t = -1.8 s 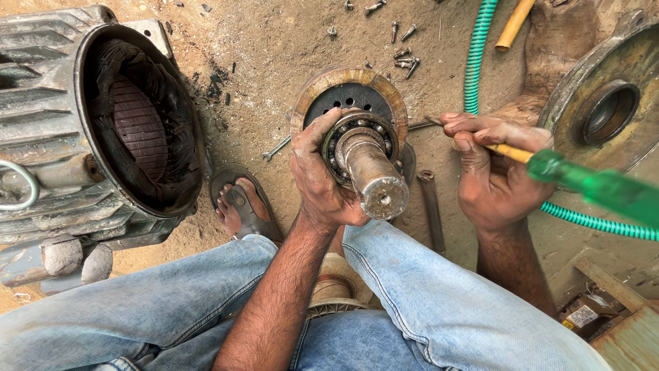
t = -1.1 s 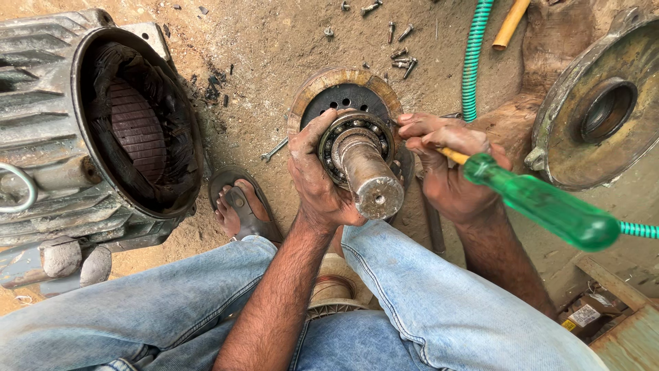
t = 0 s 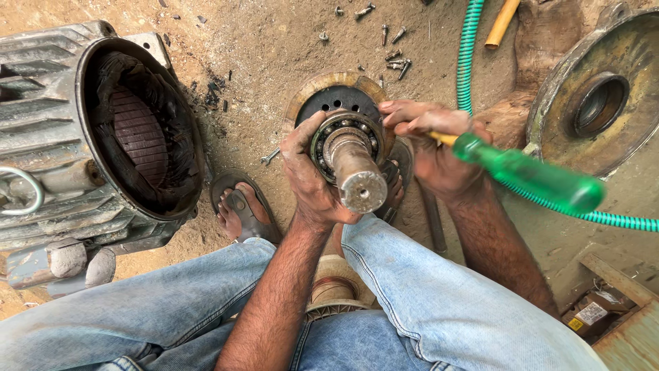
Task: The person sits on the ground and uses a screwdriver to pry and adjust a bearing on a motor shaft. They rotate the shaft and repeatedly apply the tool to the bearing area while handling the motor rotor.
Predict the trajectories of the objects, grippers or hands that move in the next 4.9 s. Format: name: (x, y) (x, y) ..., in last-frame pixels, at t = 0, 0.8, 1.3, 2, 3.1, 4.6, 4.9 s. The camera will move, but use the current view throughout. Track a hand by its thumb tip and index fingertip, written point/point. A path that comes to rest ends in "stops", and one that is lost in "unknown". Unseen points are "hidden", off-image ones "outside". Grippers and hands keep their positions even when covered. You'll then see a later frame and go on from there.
green-handled screwdriver: (479, 151) (386, 121) (385, 106) (515, 88) (571, 154) (562, 159) (563, 160)
motor rotor with shaft and bearing: (343, 142) (344, 146) (359, 156) (359, 153) stops
left hand: (379, 186)/(317, 120) (369, 175)/(315, 129) (382, 173)/(328, 141) (402, 172)/(384, 170) (393, 183)/(333, 134) (386, 196)/(325, 133) (392, 183)/(334, 131)
right hand: (399, 125)/(401, 128) (392, 143)/(402, 128) (401, 136)/(404, 112) (481, 118)/(463, 108) (506, 157)/(530, 143) (481, 174)/(517, 155) (481, 174)/(521, 154)

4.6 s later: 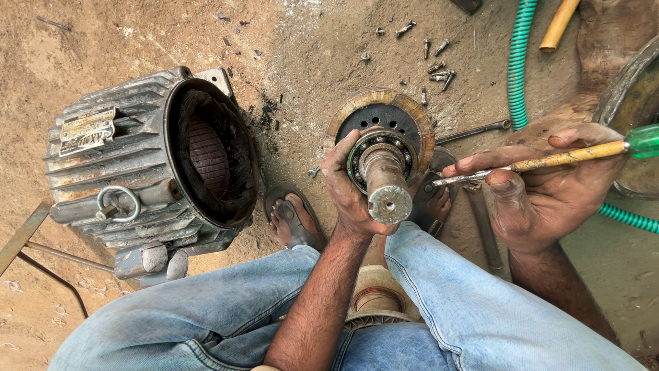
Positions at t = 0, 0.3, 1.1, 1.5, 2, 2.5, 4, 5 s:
green-handled screwdriver: (592, 153) (594, 154) (581, 224) (576, 216) (595, 217) (595, 206) (511, 262) (512, 266)
motor rotor with shaft and bearing: (381, 154) (382, 152) (354, 148) (384, 155) (387, 155) (393, 153) (380, 150) (385, 155)
left hand: (411, 197)/(350, 138) (417, 184)/(355, 135) (384, 177)/(331, 124) (424, 184)/(365, 133) (428, 176)/(373, 134) (431, 172)/(378, 131) (424, 164)/(363, 133) (428, 179)/(381, 137)
right hand: (500, 171)/(542, 150) (500, 171)/(547, 149) (494, 208)/(542, 179) (490, 208)/(533, 179) (495, 188)/(538, 171) (502, 186)/(547, 168) (441, 218)/(473, 211) (444, 220)/(475, 214)

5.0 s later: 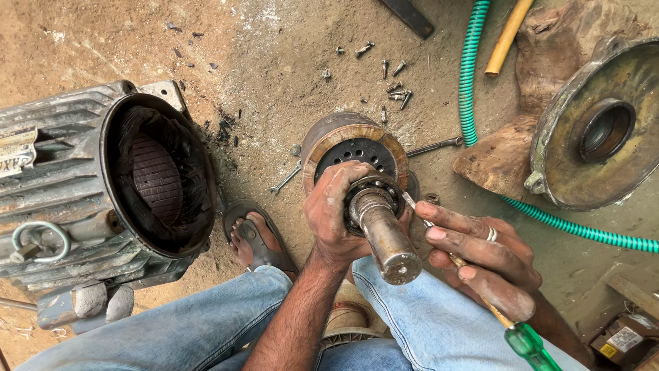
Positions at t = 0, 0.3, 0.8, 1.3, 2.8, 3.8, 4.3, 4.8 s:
green-handled screwdriver: (496, 312) (491, 307) (487, 307) (491, 307) (502, 300) (506, 309) (499, 309) (504, 312)
left hand: (406, 211)/(359, 170) (395, 201)/(360, 169) (396, 204)/(359, 170) (399, 205)/(361, 170) (415, 226)/(371, 175) (409, 215)/(367, 176) (412, 221)/(367, 176) (407, 214)/(360, 175)
right hand: (424, 258)/(461, 260) (420, 251)/(464, 259) (424, 255)/(455, 255) (433, 244)/(436, 223) (429, 252)/(474, 254) (428, 256)/(478, 260) (425, 266)/(463, 261) (429, 260)/(475, 262)

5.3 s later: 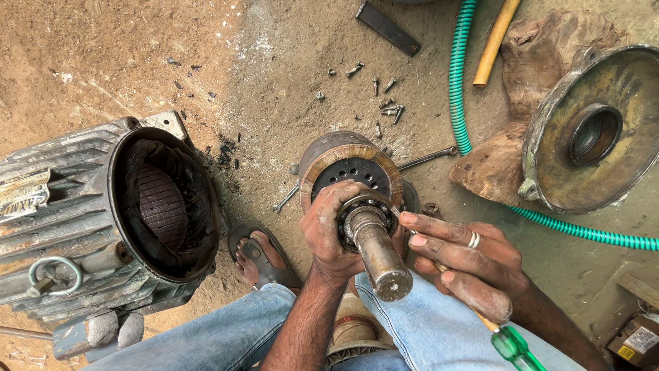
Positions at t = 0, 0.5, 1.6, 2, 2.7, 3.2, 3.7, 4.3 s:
green-handled screwdriver: (484, 318) (486, 315) (488, 317) (484, 313) (505, 295) (488, 318) (487, 317) (487, 311)
left hand: (397, 226)/(354, 192) (396, 225)/(354, 190) (399, 225)/(355, 192) (404, 233)/(357, 192) (405, 229)/(355, 190) (404, 235)/(355, 193) (406, 246)/(359, 194) (406, 245)/(359, 194)
right hand: (420, 266)/(452, 272) (427, 266)/(459, 271) (415, 264)/(452, 267) (411, 264)/(452, 267) (438, 259)/(458, 250) (412, 267)/(447, 268) (416, 266)/(446, 267) (411, 259)/(450, 263)

